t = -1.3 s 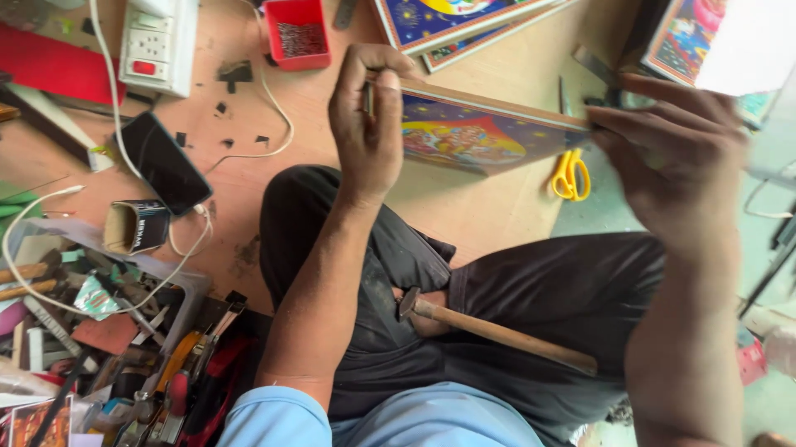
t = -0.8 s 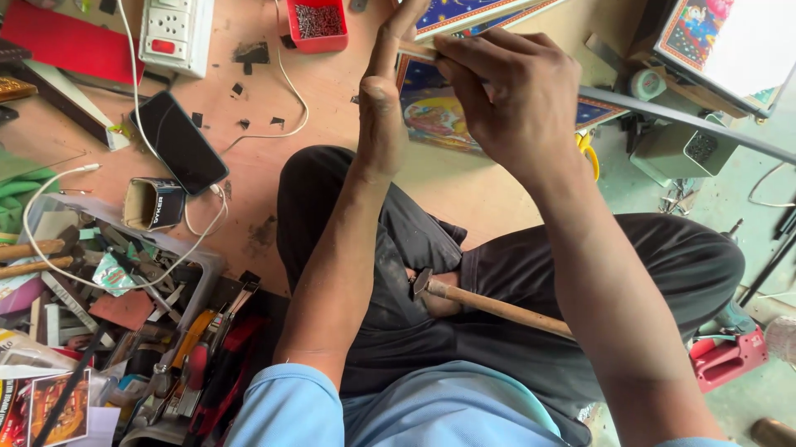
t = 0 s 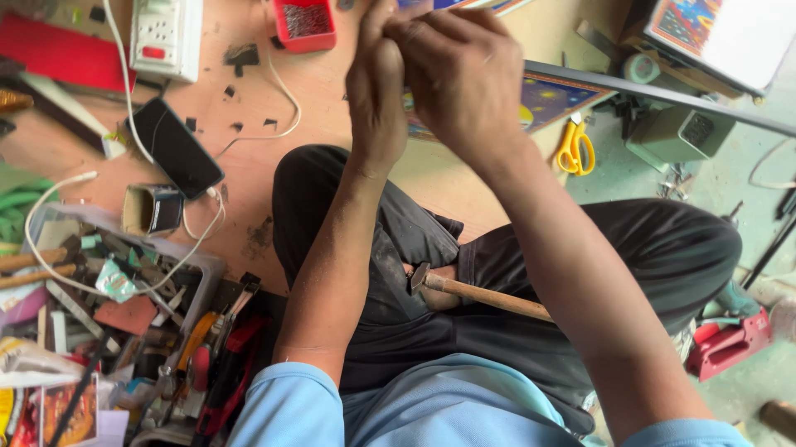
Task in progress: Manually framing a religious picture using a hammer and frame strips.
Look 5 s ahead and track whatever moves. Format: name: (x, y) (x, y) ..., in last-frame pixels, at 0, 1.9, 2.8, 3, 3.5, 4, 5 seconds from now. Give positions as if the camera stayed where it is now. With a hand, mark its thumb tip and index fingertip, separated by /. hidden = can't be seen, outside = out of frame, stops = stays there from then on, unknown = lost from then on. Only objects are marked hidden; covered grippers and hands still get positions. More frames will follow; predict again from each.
colorful religious picture board: (529, 99) hidden (461, 121) (461, 123) (458, 114) (466, 116) (447, 117)
long black frame strip: (659, 94) hidden (756, 168) (759, 177) (739, 157) (793, 154) (589, 149)
yellow-handled scissors: (575, 134) (572, 139) (575, 128) (590, 133) (631, 194) (585, 264) (588, 128)
right hand: (403, 57)/(395, 23) (570, 159)/(585, 160) (577, 158)/(587, 143) (577, 159)/(593, 147) (623, 209)/(598, 209) (588, 319)/(544, 269) (593, 164)/(600, 155)

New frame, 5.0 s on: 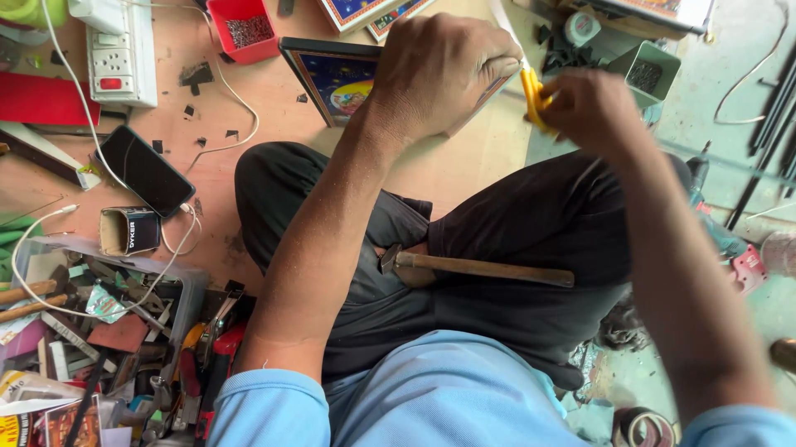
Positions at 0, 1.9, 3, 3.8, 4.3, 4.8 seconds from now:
colorful religious picture board: (367, 87) (434, 78) (406, 61) (389, 56) (404, 59) (398, 70)
yellow-handled scissors: (529, 77) (507, 77) stops
left hand: (524, 63)/(509, 56) (438, 50)/(417, 26) (416, 23)/outside outside (404, 25)/(386, 14) (396, 27)/(382, 20)
right hand: (541, 112)/(547, 102) (659, 43)/(664, 44) unknown

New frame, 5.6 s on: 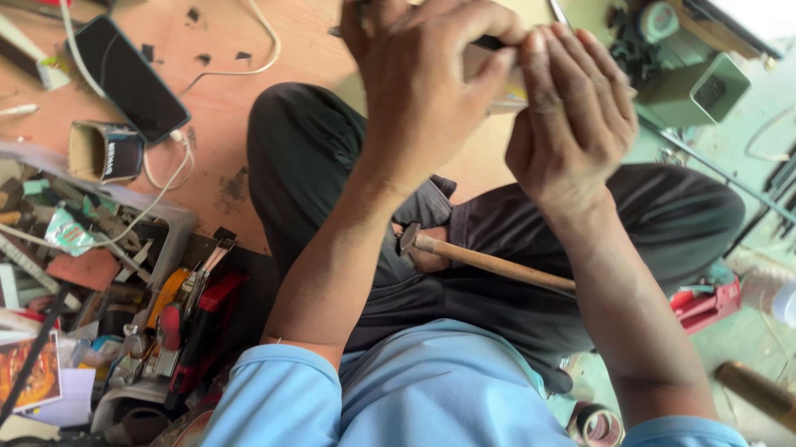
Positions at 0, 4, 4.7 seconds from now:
colorful religious picture board: (510, 89) (378, 40) (385, 48)
left hand: (515, 50)/(515, 40) (544, 96)/(516, 37) (530, 93)/(513, 43)

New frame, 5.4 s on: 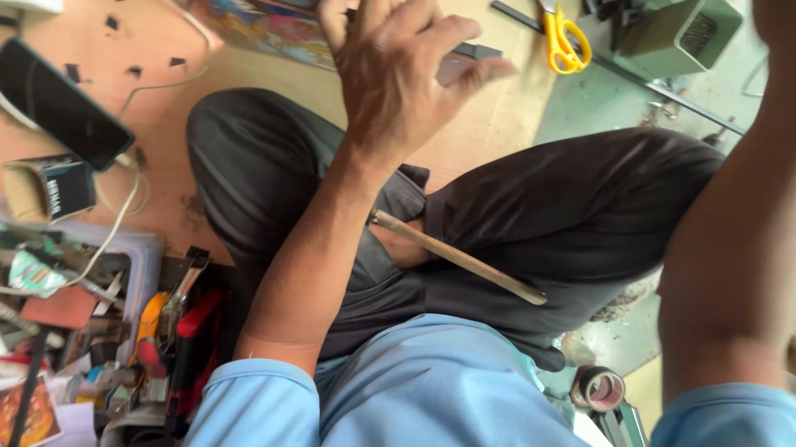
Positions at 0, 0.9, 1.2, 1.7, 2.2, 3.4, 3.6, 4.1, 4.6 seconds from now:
colorful religious picture board: (311, 27) (311, 23) (305, 22) (300, 27) (305, 23) (290, 12) (289, 15) (287, 27) (284, 21)
small black corner piece: (488, 52) (499, 52) (488, 47) (485, 52) (487, 42) (477, 20) (476, 17) (463, 21) (464, 19)
left hand: (510, 80)/(472, 28) (480, 57)/(491, 39) (471, 48)/(477, 29) (492, 30)/(460, 37) (521, 55)/(464, 41) (500, 34)/(453, 15) (490, 28)/outside (482, 29)/(449, 9) unknown
right hand: (718, 23)/(706, 15) (700, 43)/(705, 38) (704, 43)/(716, 43) (707, 44)/(720, 35) (715, 33)/(712, 29) outside (521, 10)/(526, 5) (481, 21)/(480, 14) (485, 25)/(489, 11)

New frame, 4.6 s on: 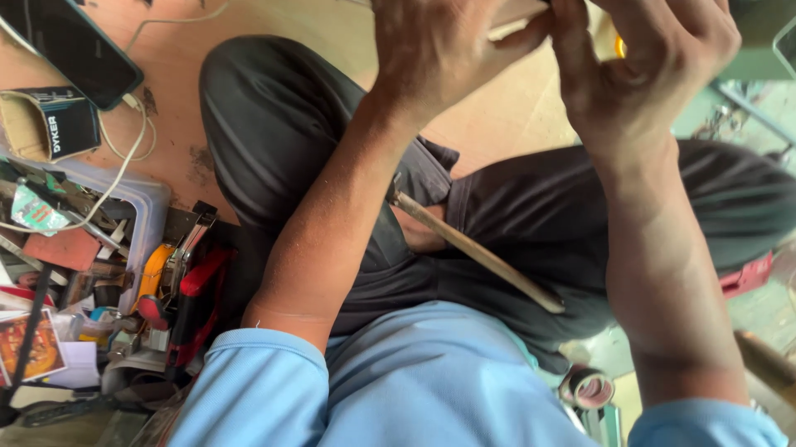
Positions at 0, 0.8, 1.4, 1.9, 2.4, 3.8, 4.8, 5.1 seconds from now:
colorful religious picture board: outside outside outside hidden hidden outside (471, 10) (544, 43)
wooden-handled hammer: (473, 248) (447, 233) (681, 65) (559, 167) (481, 231) (495, 259) stops
small black corner piece: (543, 5) (545, 3) outside hidden hidden (568, 16) hidden hidden
right hand: (568, 15)/outside (459, 248)/(468, 205) (734, 150)/(778, 110) (680, 149)/(696, 105) (503, 252)/(501, 223) (786, 66)/outside outside outside

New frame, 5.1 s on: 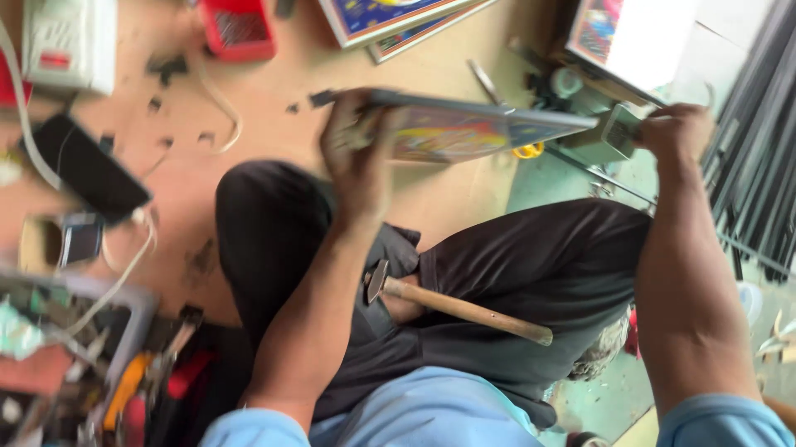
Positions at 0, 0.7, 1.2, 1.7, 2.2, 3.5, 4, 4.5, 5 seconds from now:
colorful religious picture board: (460, 130) (422, 124) (398, 130) (497, 124) (444, 123) (442, 130) (453, 127) (387, 114) (377, 89)
yellow-handled scissors: (516, 134) (516, 134) (516, 134) (516, 134) (516, 134) (516, 134) (516, 134) (516, 134) (509, 90)
wooden-handled hammer: (458, 308) (458, 308) (458, 308) (458, 308) (437, 285) hidden (505, 206) (437, 309) (437, 309)
small black corner piece: hidden (392, 82) (380, 87) hidden hidden (379, 100) (386, 92) hidden hidden
left hand: (395, 110)/(385, 102) (383, 95)/(380, 70) (373, 94)/(377, 75) (390, 98)/(387, 102) (377, 98)/(372, 103) (379, 114)/(377, 97) (389, 104)/(384, 92) (299, 63)/(309, 54) (513, 125)/(495, 99)
right hand: (639, 126)/(650, 116) (471, 72)/(466, 65) (395, 80)/(397, 79) (402, 116)/(385, 94) (418, 300)/(409, 255) (526, 150)/(511, 106) (514, 250)/(510, 247) (494, 254)/(493, 235) (515, 120)/(512, 104)

